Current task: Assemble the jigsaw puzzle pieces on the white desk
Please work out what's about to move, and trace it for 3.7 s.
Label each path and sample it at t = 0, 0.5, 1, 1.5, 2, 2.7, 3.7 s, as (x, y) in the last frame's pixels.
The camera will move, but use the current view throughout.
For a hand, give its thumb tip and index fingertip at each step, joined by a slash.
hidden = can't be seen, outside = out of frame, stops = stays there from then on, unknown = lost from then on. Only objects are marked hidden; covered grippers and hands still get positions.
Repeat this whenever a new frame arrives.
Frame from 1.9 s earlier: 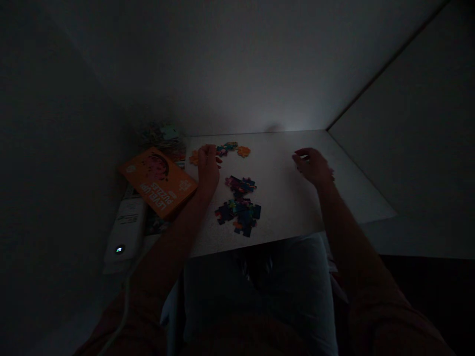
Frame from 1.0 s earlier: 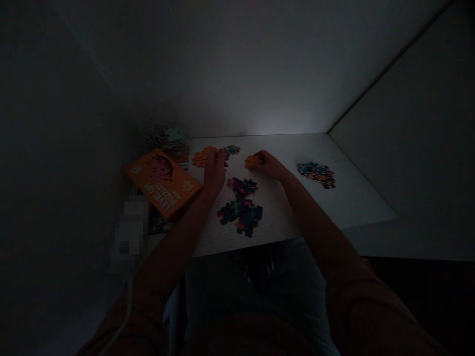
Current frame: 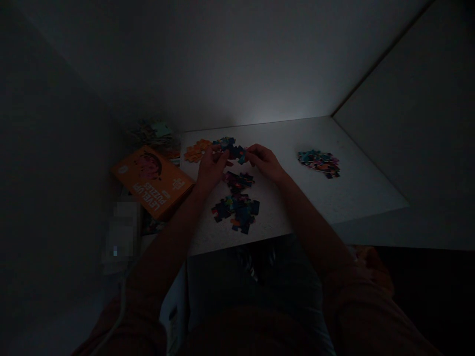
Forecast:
orange-backed puzzle piece: (241, 154) (250, 148) (249, 154) hidden hidden hidden hidden
teal multicolored puzzle piece: (227, 141) (227, 141) (227, 141) (227, 141) (221, 144) (242, 150) (255, 146)
left hand: (228, 149)/(221, 149) (224, 143)/(221, 142) (238, 158)/(237, 154) (240, 164)/(235, 168) (242, 160)/(238, 167) (233, 158)/(228, 152) (221, 150)/(220, 152)
right hand: (243, 153)/(245, 155) (253, 144)/(255, 145) (255, 147)/(262, 146) (282, 149)/(292, 151) (216, 151)/(226, 141) (240, 150)/(245, 153) (257, 145)/(256, 141)

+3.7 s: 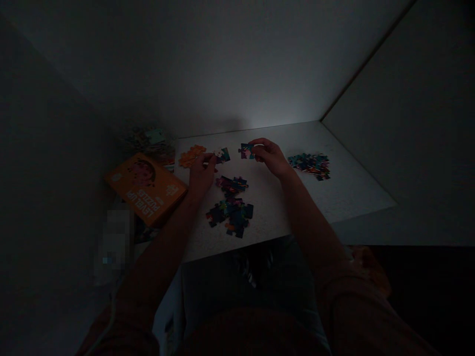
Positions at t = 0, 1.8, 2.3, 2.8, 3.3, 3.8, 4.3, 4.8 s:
bunch of orange-backed puzzle pieces: (192, 155) (192, 155) (211, 156) (230, 157) (248, 157) (250, 157) (239, 158) (241, 154)
right hand: (249, 150)/(249, 146) (233, 166)/(237, 163) unknown

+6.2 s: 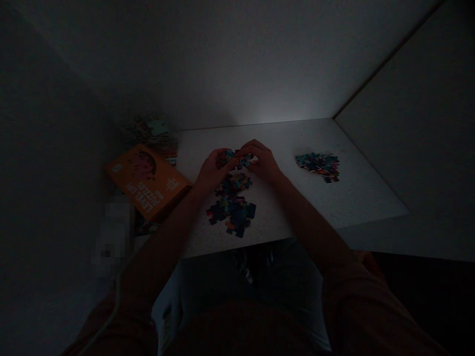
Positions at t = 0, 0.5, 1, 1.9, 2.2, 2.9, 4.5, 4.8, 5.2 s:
bunch of orange-backed puzzle pieces: (235, 158) (220, 148) (219, 149) (218, 152) (217, 151) (224, 150) (230, 157) (225, 147) (230, 157)
light teal patterned puzzle piece: hidden (229, 143) (226, 143) (242, 152) (246, 146) hidden hidden hidden hidden
left hand: (238, 160)/(230, 153) (223, 144)/(214, 145) (221, 143)/(214, 147) (222, 143)/(221, 150) (217, 141)/(214, 147) (227, 146)/(222, 154) (233, 153)/(224, 146) (215, 138)/(210, 138) (199, 138)/(211, 147)
right hand: (237, 160)/(233, 157) (250, 166)/(251, 154) (255, 155)/(259, 152) (246, 150)/(250, 155) (252, 144)/(254, 153) (241, 157)/(244, 160) (260, 163)/(261, 158) (224, 163)/(224, 157) (229, 165)/(227, 151)

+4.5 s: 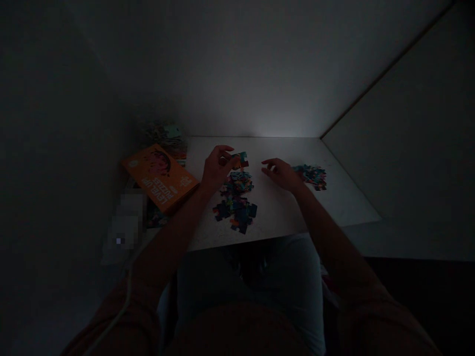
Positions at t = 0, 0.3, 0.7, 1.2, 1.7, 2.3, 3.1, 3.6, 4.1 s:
bunch of orange-backed puzzle pieces: (238, 161) (232, 153) (234, 163) (241, 163) hidden hidden hidden hidden hidden
pile of teal and red puzzle pieces: (312, 177) (312, 177) (312, 177) (312, 177) (310, 176) (318, 175) (323, 175) stops
pile of dark blue puzzle pieces: (236, 214) (236, 214) (236, 214) (236, 214) (236, 214) (241, 208) (242, 186) (250, 191) (231, 192)
small pile of multicolored puzzle pieces: (238, 183) (238, 183) (238, 183) (238, 183) (238, 183) (244, 179) (252, 165) stops
dark teal puzzle edge piece: hidden hidden hidden hidden hidden hidden hidden (297, 208) (287, 213)
left hand: (241, 157)/(233, 151) (227, 143)/(222, 143) (211, 143)/(220, 152) (207, 141)/(221, 151) (249, 174)/(247, 169) (252, 205)/(234, 181) (248, 185)/(240, 171) (272, 199)/(265, 179) (252, 192)/(236, 172)
right hand: (261, 170)/(261, 165) (228, 167)/(228, 162) (232, 169)/(231, 158) (241, 159)/(244, 160) (291, 187)/(290, 175) (292, 180)/(298, 167) (293, 177)/(303, 165) (295, 177)/(303, 165) (278, 190)/(275, 176)

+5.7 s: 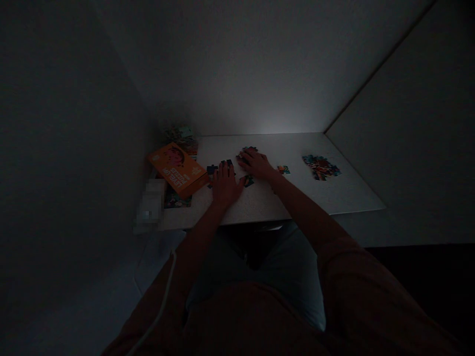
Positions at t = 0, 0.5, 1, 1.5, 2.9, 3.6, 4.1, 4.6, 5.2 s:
pile of dark blue puzzle pieces: (224, 173) (225, 173) (227, 172) (235, 173) hidden hidden hidden hidden hidden
small pile of multicolored puzzle pieces: (249, 157) (259, 156) (266, 154) hidden hidden hidden hidden hidden hidden
left hand: (243, 177)/(231, 164) (244, 177)/(232, 165) (245, 178)/(236, 163) (251, 182)/(252, 171) (251, 159)/(239, 148) (284, 175)/(278, 161) (262, 182)/(249, 164) (248, 180)/(236, 166) (249, 182)/(236, 170)
right hand: (239, 163)/(239, 153) (242, 160)/(253, 148) (248, 158)/(251, 149) (274, 168)/(277, 158) (269, 168)/(274, 157) (293, 156)/(285, 151) (286, 159)/(283, 156) (272, 168)/(271, 159) (273, 168)/(275, 160)

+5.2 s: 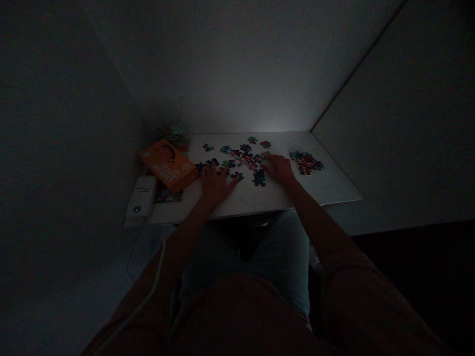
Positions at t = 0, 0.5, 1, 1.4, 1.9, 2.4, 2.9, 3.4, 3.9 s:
dark teal puzzle edge piece: (259, 178) (259, 178) (259, 178) (261, 178) (247, 176) (244, 183) (244, 183) (244, 183) (259, 171)
left hand: (238, 178)/(226, 167) (241, 175)/(227, 162) (242, 174)/(230, 158) (256, 179)/(255, 167) (252, 189)/(249, 173) (229, 196)/(226, 180) (223, 195)/(217, 182) (226, 197)/(216, 181) (227, 200)/(217, 181)
right hand: (261, 164)/(264, 157) (260, 166)/(262, 157) (261, 164)/(263, 156) (269, 158)/(265, 155) (269, 156)/(266, 154) (271, 155)/(269, 155) (279, 161)/(275, 163) (255, 185)/(254, 171) (253, 187)/(255, 171)

